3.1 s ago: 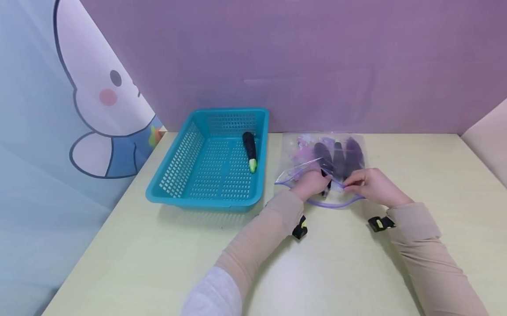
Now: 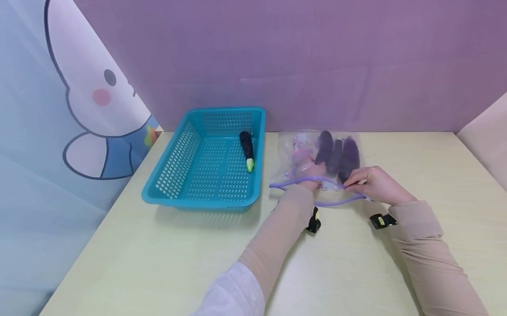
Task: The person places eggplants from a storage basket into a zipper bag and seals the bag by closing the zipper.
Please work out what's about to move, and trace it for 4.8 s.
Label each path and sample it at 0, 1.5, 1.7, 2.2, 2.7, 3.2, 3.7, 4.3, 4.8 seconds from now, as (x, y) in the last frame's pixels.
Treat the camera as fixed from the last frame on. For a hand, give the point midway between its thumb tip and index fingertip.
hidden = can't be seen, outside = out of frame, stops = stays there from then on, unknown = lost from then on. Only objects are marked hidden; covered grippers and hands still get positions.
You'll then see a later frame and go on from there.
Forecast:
left hand: (316, 156) (323, 179) (323, 181) (324, 187) (321, 200) (312, 209) (315, 213) (318, 209) (312, 192)

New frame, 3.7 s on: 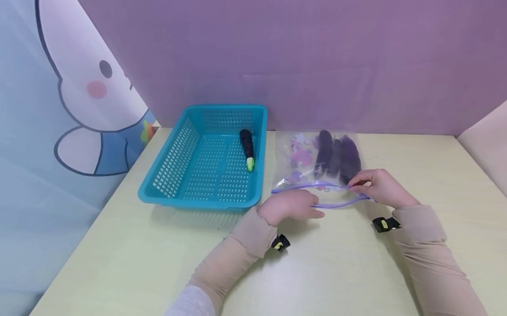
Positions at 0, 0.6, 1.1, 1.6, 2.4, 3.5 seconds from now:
left hand: (317, 215) (321, 211) (315, 194) (296, 169) (276, 132) (250, 119)

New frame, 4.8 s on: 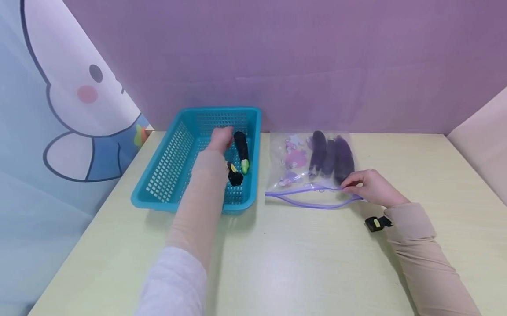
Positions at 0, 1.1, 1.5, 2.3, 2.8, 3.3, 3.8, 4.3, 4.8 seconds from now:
dark purple eggplant with green stem: (242, 151) (242, 151) (242, 151) (243, 152) (242, 151) (239, 146) (240, 143) (237, 139) (236, 136)
left hand: (230, 132) (237, 145) (238, 144) (242, 147) (240, 146) (237, 141) (237, 139) (233, 132) (231, 129)

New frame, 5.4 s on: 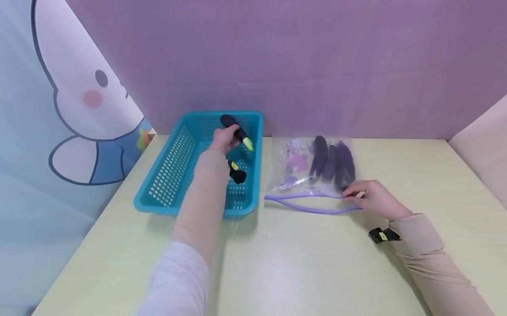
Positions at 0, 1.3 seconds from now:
dark purple eggplant with green stem: (237, 131) (242, 118)
left hand: (232, 126) (240, 111)

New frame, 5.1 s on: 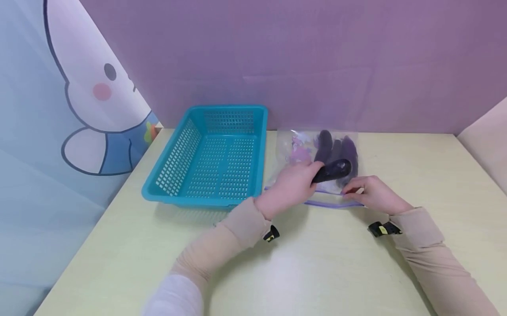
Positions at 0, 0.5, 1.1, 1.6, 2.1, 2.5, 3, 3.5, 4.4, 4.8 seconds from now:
dark purple eggplant with green stem: (318, 175) (312, 199) (309, 204) (311, 202) (320, 210) (317, 199) (310, 189) (311, 184) (309, 171) (309, 163)
left hand: (318, 175) (311, 198) (303, 207) (306, 209) (322, 203) (317, 192) (310, 183) (311, 181) (309, 168) (309, 163)

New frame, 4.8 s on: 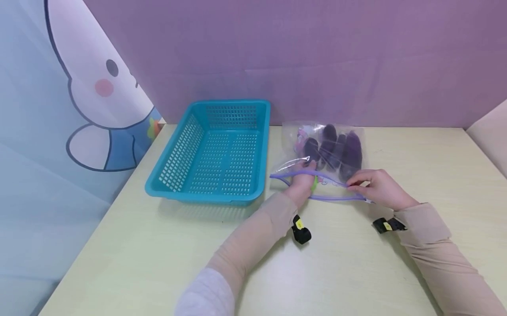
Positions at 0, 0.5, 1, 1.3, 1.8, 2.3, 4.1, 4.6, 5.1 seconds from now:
dark purple eggplant with green stem: (312, 159) (310, 151) (311, 148) (311, 147) (312, 145) (314, 144) (315, 147) stops
left hand: (313, 159) (311, 151) (312, 150) (312, 148) (313, 146) (314, 145) (313, 148) (321, 174) (321, 189)

